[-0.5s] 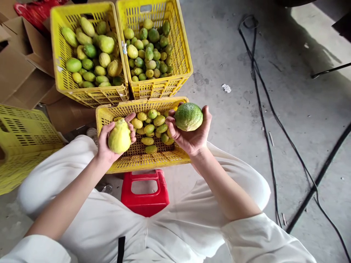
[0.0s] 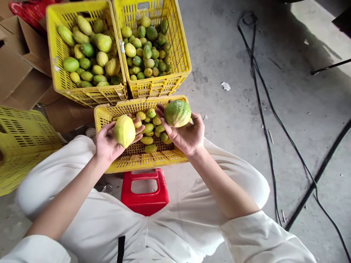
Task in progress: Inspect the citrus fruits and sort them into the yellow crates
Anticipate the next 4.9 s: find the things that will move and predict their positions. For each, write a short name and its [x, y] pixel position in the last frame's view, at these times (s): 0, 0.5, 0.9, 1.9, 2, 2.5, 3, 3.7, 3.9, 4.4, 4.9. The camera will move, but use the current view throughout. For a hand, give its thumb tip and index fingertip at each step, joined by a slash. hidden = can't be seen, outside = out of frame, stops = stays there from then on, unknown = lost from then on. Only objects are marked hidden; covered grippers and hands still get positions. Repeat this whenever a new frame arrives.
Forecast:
large yellow lemon: [124, 131] [121, 130] [126, 135] [125, 137] [125, 138] [120, 139] [126, 132] [119, 131] [118, 131] [120, 134] [115, 129]
large bumpy green lemon: [178, 113] [176, 115] [180, 119] [168, 120] [169, 119] [173, 124] [177, 121] [170, 122] [167, 123] [167, 129] [167, 122]
left hand: [116, 122]/[128, 116] [113, 121]/[125, 114] [123, 122]/[133, 120] [122, 127]/[136, 113] [121, 128]/[136, 113] [118, 123]/[124, 124] [118, 119]/[130, 121] [112, 118]/[123, 119] [112, 118]/[125, 114] [119, 123]/[124, 123] [109, 116]/[119, 117]
right hand: [189, 109]/[175, 100] [191, 108]/[175, 104] [190, 106]/[173, 106] [180, 114]/[168, 106] [182, 112]/[166, 107] [180, 109]/[169, 110] [186, 109]/[169, 112] [177, 109]/[166, 111] [174, 110]/[162, 111] [171, 114]/[158, 115] [172, 111]/[159, 112]

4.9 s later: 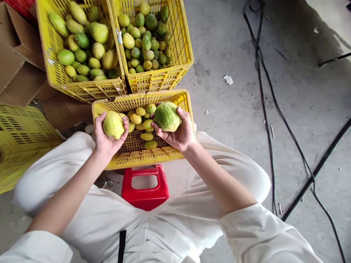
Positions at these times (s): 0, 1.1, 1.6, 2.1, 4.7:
large yellow lemon: [113, 125] [122, 120] [117, 123] [123, 128] [83, 58]
large bumpy green lemon: [167, 117] [157, 118] [160, 118] [160, 125] [138, 45]
left hand: [106, 111]/[116, 112] [111, 115]/[121, 108] [107, 112]/[119, 107] [120, 116]/[126, 116] [135, 142]/[142, 138]
right hand: [173, 105]/[159, 106] [168, 115]/[160, 104] [169, 111]/[157, 110] [156, 122]/[157, 117] [135, 138]/[136, 136]

